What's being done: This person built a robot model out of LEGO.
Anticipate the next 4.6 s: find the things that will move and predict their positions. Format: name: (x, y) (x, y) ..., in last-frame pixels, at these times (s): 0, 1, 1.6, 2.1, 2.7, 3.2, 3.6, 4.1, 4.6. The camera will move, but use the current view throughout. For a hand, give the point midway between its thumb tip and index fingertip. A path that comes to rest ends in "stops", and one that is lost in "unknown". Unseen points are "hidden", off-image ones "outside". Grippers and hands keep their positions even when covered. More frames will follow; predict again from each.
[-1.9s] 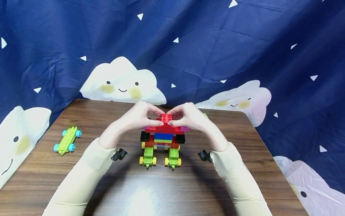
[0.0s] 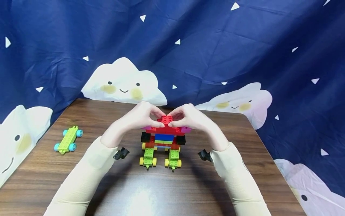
right hand: (172, 122) (179, 111) (202, 97) (208, 104) (211, 114) (209, 117) stops

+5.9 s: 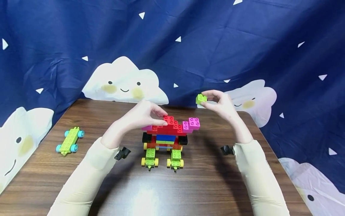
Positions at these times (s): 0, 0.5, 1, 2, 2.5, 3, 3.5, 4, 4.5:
small lime green square brick: (201, 99) (181, 103) (171, 110) (170, 114) stops
left hand: (171, 120) (171, 110) (173, 111) (171, 115) (171, 117) stops
right hand: (205, 99) (186, 102) (175, 111) (175, 115) (175, 117) stops

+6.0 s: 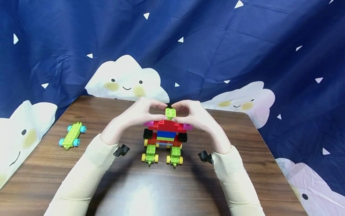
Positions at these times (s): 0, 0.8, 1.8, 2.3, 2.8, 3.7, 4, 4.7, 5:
lime green car base with blue wheels: (72, 135) (72, 135) (72, 135) (72, 135) (72, 135) (73, 136) (76, 134) (108, 131) (115, 132)
left hand: (170, 114) (163, 108) (102, 101) (82, 111) (78, 125) (78, 132) (83, 129) (112, 128) (119, 130)
right hand: (176, 114) (185, 110) (191, 120) (190, 121) (189, 121) (189, 122) stops

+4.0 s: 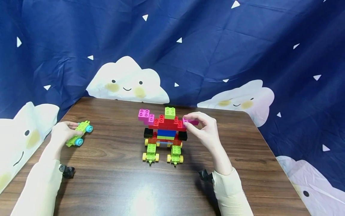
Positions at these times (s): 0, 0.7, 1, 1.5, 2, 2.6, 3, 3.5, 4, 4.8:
lime green car base with blue wheels: (78, 133) (108, 130) (116, 131) (121, 134) (122, 135) (122, 136) (122, 135) (122, 134) (118, 113) (145, 107)
left hand: (85, 130) (113, 128) (120, 130) (126, 133) (127, 134) (127, 132) (128, 136) (127, 133) (124, 113) (150, 108)
right hand: (188, 121) (188, 123) (188, 123) (188, 123) (187, 124) (187, 125) (186, 125) (186, 125) (183, 123) (165, 112)

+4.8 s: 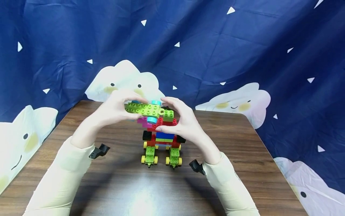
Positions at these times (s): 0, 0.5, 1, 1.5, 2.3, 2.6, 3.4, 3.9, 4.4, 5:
lime green car base with blue wheels: (144, 109) (155, 113) (158, 112) (164, 107) (164, 108) (163, 109) (162, 109) (162, 109) (161, 109) (159, 108)
left hand: (148, 110) (159, 114) (161, 112) (154, 105) (160, 105) (158, 105) (157, 105) (160, 105) (160, 104) (157, 104)
right hand: (164, 114) (163, 115) (166, 116) (172, 110) (171, 111) (170, 112) stops

